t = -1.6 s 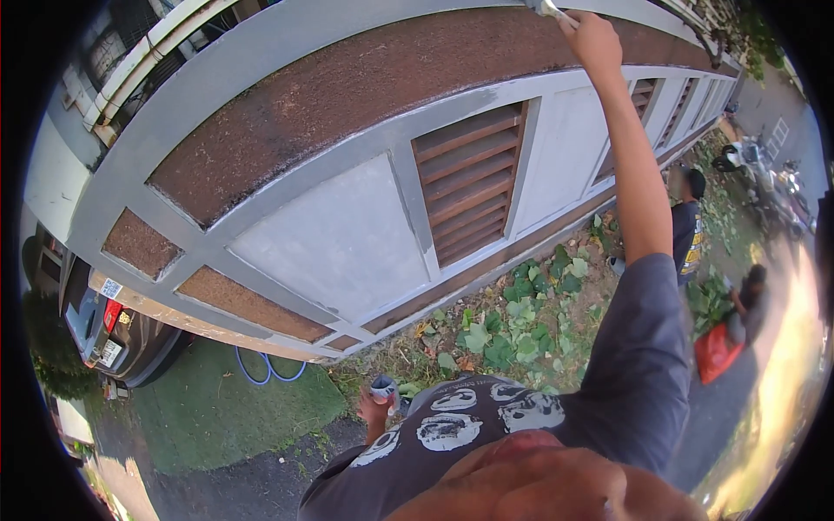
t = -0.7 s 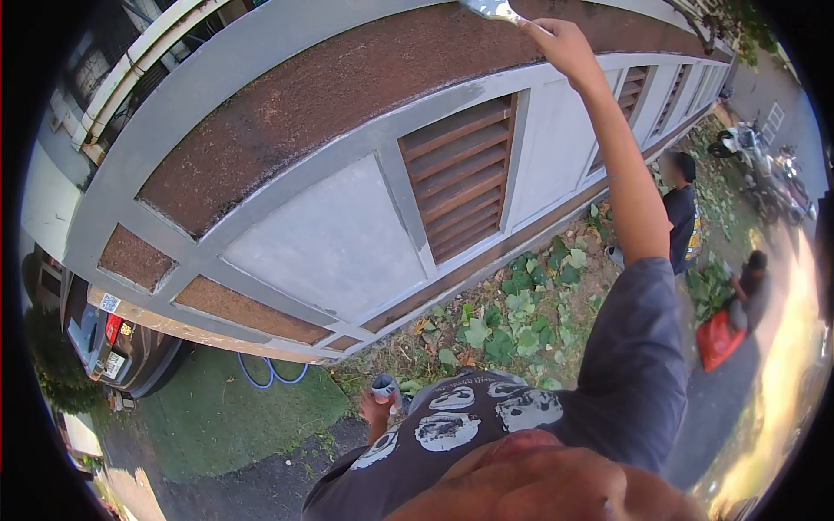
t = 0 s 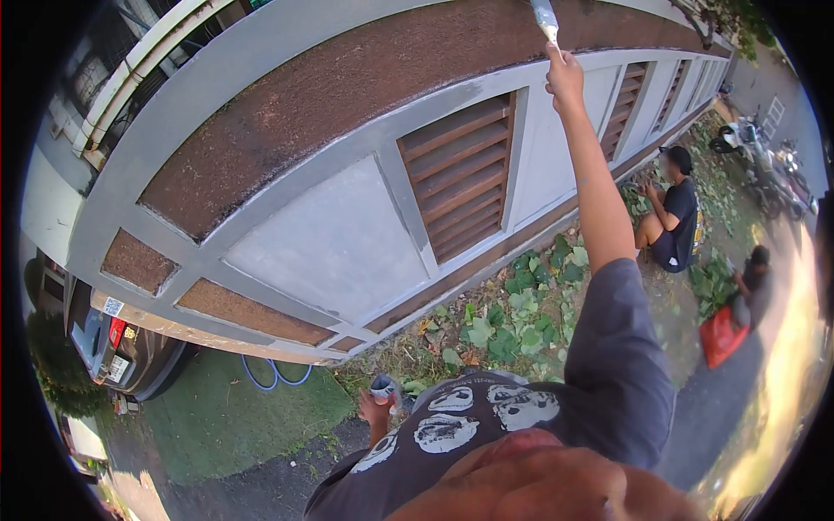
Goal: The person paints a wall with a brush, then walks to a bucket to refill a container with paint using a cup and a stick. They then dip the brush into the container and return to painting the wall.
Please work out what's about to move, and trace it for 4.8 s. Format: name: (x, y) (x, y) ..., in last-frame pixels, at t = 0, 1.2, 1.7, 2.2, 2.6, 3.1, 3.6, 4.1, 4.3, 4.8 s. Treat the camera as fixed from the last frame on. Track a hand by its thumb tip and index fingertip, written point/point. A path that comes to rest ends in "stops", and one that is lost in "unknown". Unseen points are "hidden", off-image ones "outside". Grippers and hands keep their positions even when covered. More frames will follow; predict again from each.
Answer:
paintbrush with pale wooden handle: (547, 23) (535, 21) (472, 38) (433, 230) (373, 334) (348, 421) (322, 477) (320, 489) (322, 490) (326, 506)
cut plastic bottle paint cup: (382, 389) (382, 393) (382, 392) (385, 378) (369, 385) (338, 425) (326, 468) (330, 477) (331, 479) (339, 475)
left hand: (396, 397)/(359, 388) (397, 399)/(358, 390) (397, 399)/(359, 390) (399, 387)/(361, 378) (384, 398)/(341, 386) (355, 437)/(308, 422) (339, 478)/(297, 464) (344, 487)/(303, 472) (345, 490)/(303, 474) (351, 487)/(314, 471)
right hand: (548, 45)/(546, 57) (554, 38)/(563, 41) (509, 54)/(522, 46) (461, 249)/(462, 252) (404, 336)/(401, 330) (368, 419)/(367, 408) (329, 475)/(330, 466) (322, 493)/(322, 484) (327, 494)/(327, 484) (340, 516)/(337, 508)

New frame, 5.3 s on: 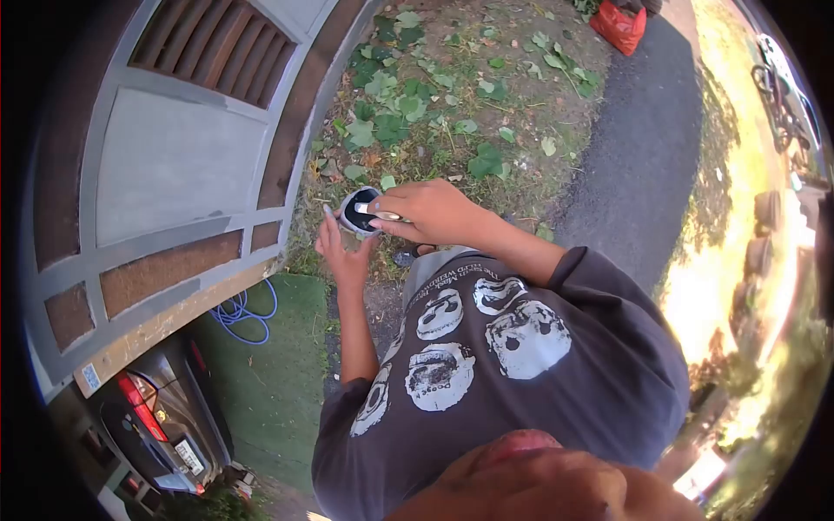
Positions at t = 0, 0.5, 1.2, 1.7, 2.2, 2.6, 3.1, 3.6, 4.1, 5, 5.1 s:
paintbrush with pale wooden handle: (369, 210) (672, 133) (739, 109) (755, 101) (751, 59) (749, 36) hidden hidden hidden hidden hidden
cut plastic bottle paint cup: (361, 212) (623, 127) (724, 100) (751, 92) (747, 51) (746, 30) hidden hidden hidden hidden hidden
left hand: (376, 237)/(329, 208) (616, 148)/(627, 112) (715, 97)/(728, 91) (746, 92)/(752, 81) (744, 53)/(746, 42) unknown
right hand: (380, 231)/(381, 214) (671, 135)/(668, 134) (741, 111)/(740, 114) (727, 147)/(720, 154) (732, 107)/(725, 110) (724, 83)/(721, 87) (736, 50)/(735, 53) (730, 11)/(728, 11) unknown

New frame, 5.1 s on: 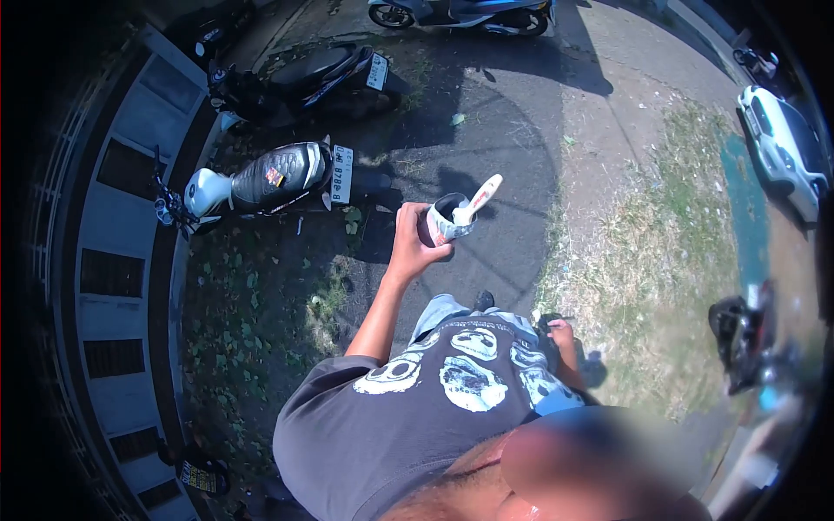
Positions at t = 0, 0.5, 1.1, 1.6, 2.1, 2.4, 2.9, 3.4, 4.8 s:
paintbrush with pale wooden handle: (472, 207) (449, 68) outside outside outside outside outside outside (182, 33)
cut plastic bottle paint cup: (447, 219) (433, 78) outside outside outside outside outside (253, 3) (183, 38)
left hand: (446, 247)/(428, 212) (438, 89)/(421, 73) (421, 1)/outside outside outside outside outside/(268, 0) (256, 3)/(250, 3) (186, 37)/(181, 40)
right hand: (557, 322)/(553, 316) (567, 163)/(565, 162) (532, 92)/(529, 95) outside outside outside outside outside (183, 31)/(183, 32)

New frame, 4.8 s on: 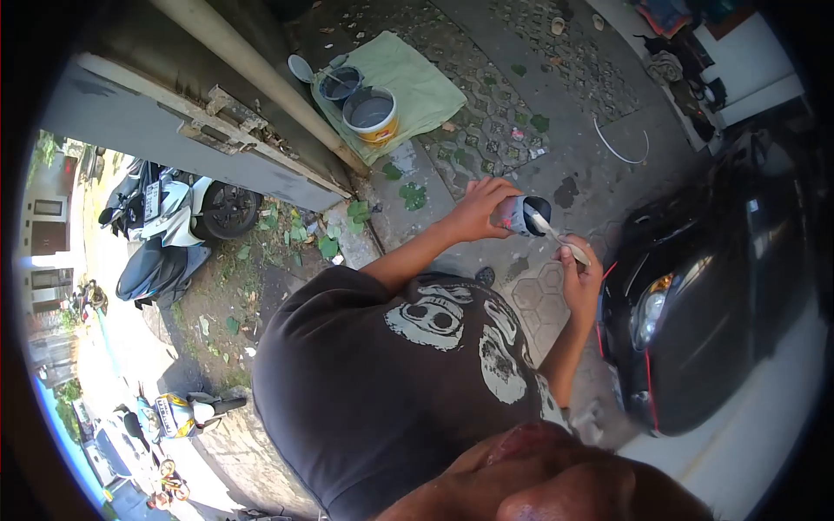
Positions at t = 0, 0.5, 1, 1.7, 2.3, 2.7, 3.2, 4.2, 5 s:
paintbrush with pale wooden handle: (551, 232) (554, 58) outside outside outside outside outside (337, 56) (339, 75)
cut plastic bottle paint cup: (523, 216) (523, 80) (469, 2) outside (331, 25) (330, 20) (329, 14) (335, 76) (340, 84)
left hand: (504, 232)/(520, 195) (519, 100)/(510, 69) (476, 16)/outside (377, 2)/(354, 1) (341, 27)/(324, 27) (341, 19)/(324, 23) (341, 13)/(324, 17) (341, 78)/(328, 78) (344, 89)/(333, 84)
right hand: (561, 248)/(560, 240) (566, 78)/(563, 73) outside outside outside outside outside (348, 49)/(348, 53) (351, 75)/(351, 77)

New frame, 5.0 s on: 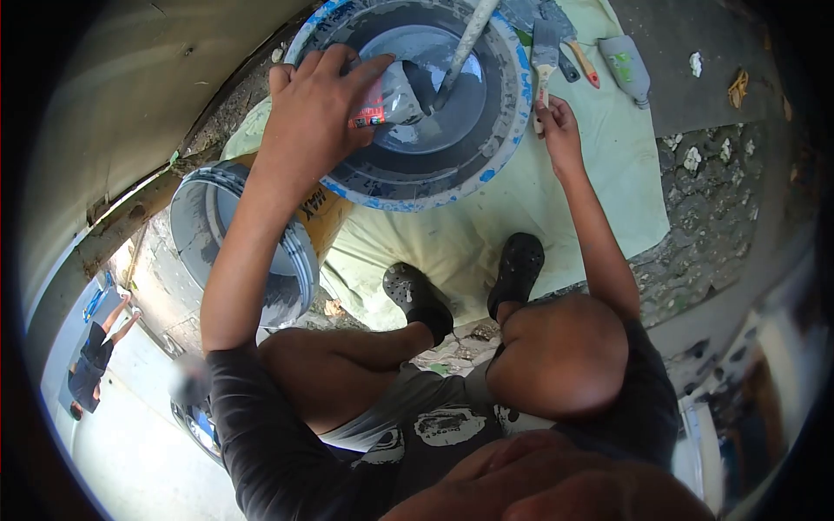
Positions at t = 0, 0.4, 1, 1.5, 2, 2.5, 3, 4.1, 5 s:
paintbrush with pale wooden handle: (543, 65) (540, 74) (540, 87) stops
cut plastic bottle paint cup: (394, 94) (409, 97) (392, 94) (316, 108) (323, 114) (336, 111) (364, 113) (412, 95) (433, 100)
grey pipe stirring stick: (469, 42) (469, 42) (469, 42) (439, 50) (467, 40) (467, 33) (486, 39) (504, 33) (495, 29)
left hand: (352, 127)/(392, 57) (362, 128)/(412, 57) (349, 107)/(396, 57) (303, 124)/(336, 76) (294, 128)/(335, 79) (305, 131)/(350, 75) (332, 133)/(378, 79) (399, 95)/(412, 77) (397, 116)/(430, 72)
right hand: (540, 103)/(539, 98) (529, 108)/(530, 102) (571, 101)/(583, 88) (413, 12)/(447, 10) (438, 46)/(452, 37) (438, 33)/(453, 29) (458, 33)/(477, 35) outside/(555, 6) outside/(545, 1)

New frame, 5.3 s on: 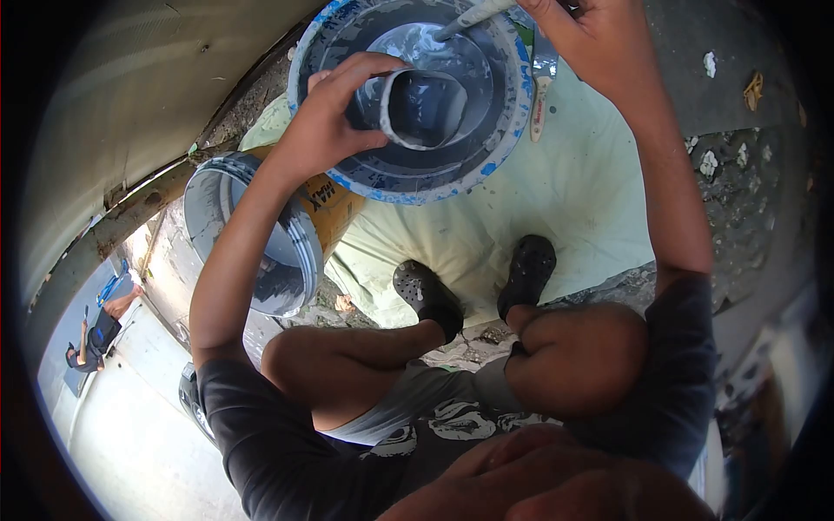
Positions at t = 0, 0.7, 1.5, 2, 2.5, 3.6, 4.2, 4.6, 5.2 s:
paintbrush with pale wooden handle: (542, 82) (542, 82) (543, 82) (581, 72) (697, 62) (512, 110) (489, 123) (455, 127) (458, 95)
cut plastic bottle paint cup: (414, 107) (366, 110) (350, 120) (344, 134) (327, 128) (286, 169) (267, 162) (276, 167) (264, 189)
grey pipe stirring stick: (477, 14) (477, 21) (532, 79) stops
left hand: (381, 135)/(405, 71) (362, 148)/(349, 69) (351, 169)/(305, 89) (343, 179)/(303, 91) (322, 168)/(289, 84) (278, 225)/(235, 123) (222, 174)/(205, 112) (243, 196)/(217, 118) (257, 239)/(217, 146)
right hand: outside outside (533, 98)/(556, 101) (565, 105)/(572, 113) (683, 94)/(690, 78) (569, 145)/(576, 109) (541, 158)/(547, 124) (492, 159)/(508, 148) (508, 126)/(514, 110)

